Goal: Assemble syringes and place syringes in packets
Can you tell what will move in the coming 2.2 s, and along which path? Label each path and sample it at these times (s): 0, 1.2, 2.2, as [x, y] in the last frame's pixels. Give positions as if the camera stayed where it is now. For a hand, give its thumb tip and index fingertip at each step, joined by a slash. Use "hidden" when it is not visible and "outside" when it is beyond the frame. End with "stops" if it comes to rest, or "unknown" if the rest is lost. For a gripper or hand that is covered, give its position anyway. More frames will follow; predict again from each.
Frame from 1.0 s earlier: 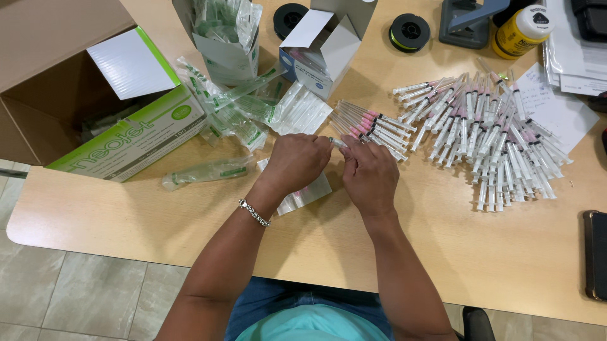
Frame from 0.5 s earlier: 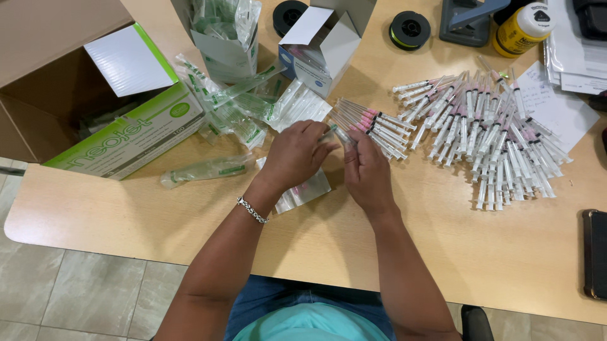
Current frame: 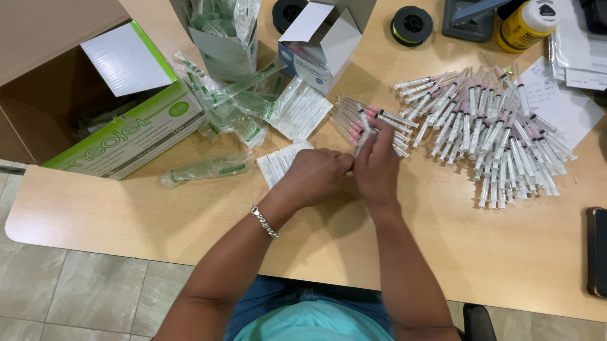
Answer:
clear plastic syringe: [361, 142] [237, 96] [311, 119]
clear syringe wrapper with green print: [364, 135] [342, 105] [240, 82]
left hand: [344, 173]/[340, 171] [209, 75]/[234, 87] [313, 118]/[310, 109]
right hand: [372, 138]/[369, 122] [379, 125]/[379, 119] [312, 128]/[308, 116]

